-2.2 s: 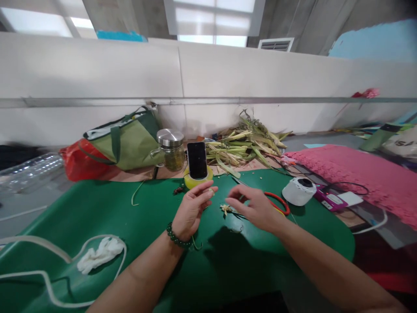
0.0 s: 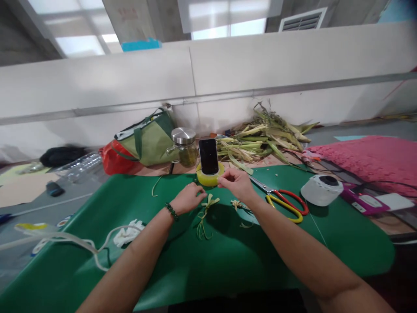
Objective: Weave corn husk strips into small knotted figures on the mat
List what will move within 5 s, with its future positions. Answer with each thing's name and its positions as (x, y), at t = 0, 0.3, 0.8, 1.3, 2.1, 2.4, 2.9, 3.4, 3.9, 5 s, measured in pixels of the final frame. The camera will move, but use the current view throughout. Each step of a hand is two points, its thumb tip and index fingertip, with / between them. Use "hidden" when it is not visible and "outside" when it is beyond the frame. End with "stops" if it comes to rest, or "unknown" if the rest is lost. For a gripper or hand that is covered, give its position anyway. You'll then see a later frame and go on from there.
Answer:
pale green knotted corn husk figure: (207, 208) (213, 207) (209, 187) (209, 188) (212, 191) (210, 190) (213, 190) (212, 193) stops
left hand: (208, 195)/(206, 198) (209, 211)/(211, 211) (216, 196)/(214, 195) (217, 195)/(215, 194) (215, 191)/(216, 192) (214, 190)/(213, 190) (219, 192)/(219, 193) (220, 194)/(219, 194) (219, 194)/(219, 195) (216, 198)/(222, 199)
right hand: (218, 179)/(221, 182) (219, 182)/(220, 186) (214, 185)/(214, 184) (214, 189)/(210, 194) (215, 191)/(212, 194) (218, 191)/(211, 183) (213, 189)/(212, 182) (215, 186)/(216, 189) (217, 193)/(213, 189) (219, 195)/(215, 192)

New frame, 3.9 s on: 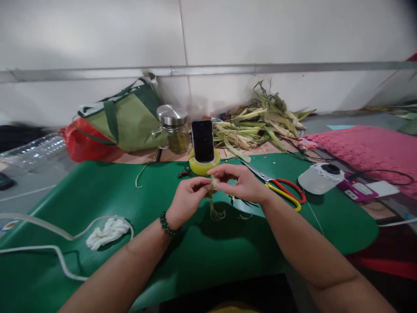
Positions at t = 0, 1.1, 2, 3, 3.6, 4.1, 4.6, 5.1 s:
right hand: (215, 184)/(209, 179) (216, 186)/(211, 184) (209, 181)/(211, 180) (210, 178)/(219, 186) (211, 178)/(219, 185) (214, 175)/(224, 181) (214, 181)/(222, 185) (212, 179)/(220, 184)

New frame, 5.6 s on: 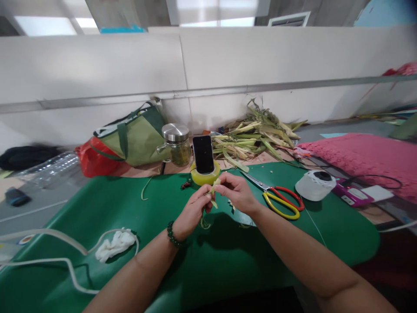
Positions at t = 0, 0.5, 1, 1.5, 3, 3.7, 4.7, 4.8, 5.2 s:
pale green knotted corn husk figure: (211, 194) (214, 191) (202, 184) (205, 186) (262, 227) (220, 193) (212, 190) (211, 191) (217, 203)
left hand: (214, 194)/(214, 200) (217, 188)/(217, 198) (205, 183)/(203, 185) (212, 186)/(208, 188) (273, 227)/(267, 222) (229, 193)/(225, 197) (218, 189)/(215, 188) (217, 188)/(211, 189) (225, 203)/(219, 198)
right hand: (214, 186)/(218, 190) (215, 184)/(218, 187) (275, 173)/(266, 171) (314, 216)/(316, 220) (281, 221)/(251, 213) (234, 197)/(227, 185) (216, 191)/(218, 188) (221, 193)/(223, 198) (219, 194)/(221, 197)

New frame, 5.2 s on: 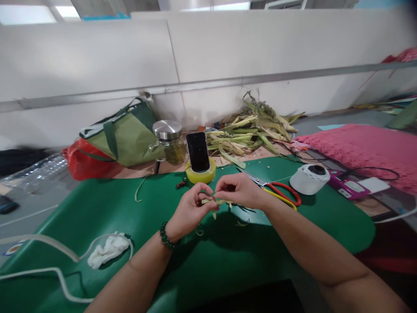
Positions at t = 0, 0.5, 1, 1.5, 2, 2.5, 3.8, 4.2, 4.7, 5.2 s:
pale green knotted corn husk figure: (212, 203) (210, 193) (208, 193) (210, 196) (205, 195) (215, 210) (206, 206) (211, 197) (206, 196) (215, 201)
left hand: (220, 203)/(214, 198) (214, 193)/(210, 189) (215, 192)/(212, 192) (216, 195)/(214, 196) (212, 194)/(209, 193) (221, 211)/(221, 215) (209, 205)/(212, 209) (216, 200)/(213, 196) (207, 197)/(210, 197) (219, 204)/(217, 196)
right hand: (214, 194)/(217, 197) (213, 200)/(217, 204) (207, 189)/(209, 188) (210, 186)/(215, 191) (221, 195)/(221, 202) (213, 197)/(213, 202) (217, 201)/(216, 207) (213, 196)/(217, 201) (221, 200)/(222, 207) (213, 195)/(218, 199)

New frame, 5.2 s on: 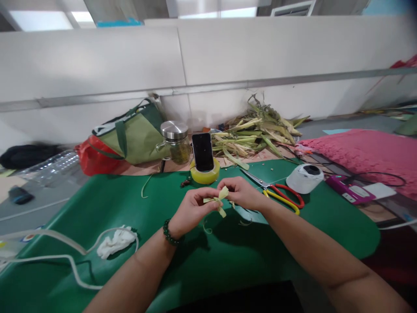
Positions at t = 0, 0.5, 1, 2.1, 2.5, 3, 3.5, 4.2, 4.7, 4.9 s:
pale green knotted corn husk figure: (219, 199) (210, 193) (214, 195) (212, 188) (219, 198) (226, 208) (220, 198) stops
left hand: (224, 202)/(221, 195) (212, 193)/(214, 193) (219, 199)/(217, 188) (214, 190)/(212, 188) (216, 191)/(221, 193) (224, 199)/(221, 207) (223, 199)/(224, 198) (217, 201)/(219, 206) (219, 197)/(225, 203) (221, 199)/(226, 204)
right hand: (217, 193)/(221, 197) (223, 200)/(225, 206) (218, 193)/(221, 199) (216, 197)/(219, 199) (220, 192)/(229, 198) (226, 203)/(240, 202) (221, 197)/(227, 201) (218, 197)/(222, 204) (219, 194)/(227, 203) (221, 194)/(229, 201)

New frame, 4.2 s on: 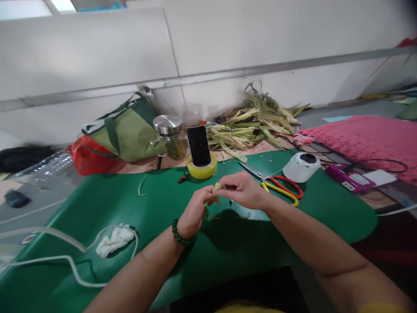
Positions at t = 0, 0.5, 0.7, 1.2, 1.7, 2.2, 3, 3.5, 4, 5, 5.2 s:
pale green knotted corn husk figure: (214, 193) (214, 193) (215, 191) (217, 185) (216, 186) (215, 192) (215, 190) (218, 190) (214, 188) stops
left hand: (213, 196)/(215, 201) (215, 192)/(221, 198) (218, 194)/(222, 199) (221, 190)/(221, 189) (219, 188)/(215, 187) (219, 184)/(217, 189) (220, 188)/(216, 187) (222, 191)/(220, 186) (219, 188)/(212, 186) (217, 185)/(211, 184) (216, 185)/(212, 184)
right hand: (214, 192)/(218, 199) (215, 189)/(224, 198) (217, 189)/(226, 196) (215, 186)/(225, 192) (217, 184)/(224, 186) (216, 183)/(222, 185) (218, 180)/(223, 185) (217, 181)/(222, 186) (219, 182)/(223, 180) (216, 189)/(213, 190) (216, 189)/(212, 191)

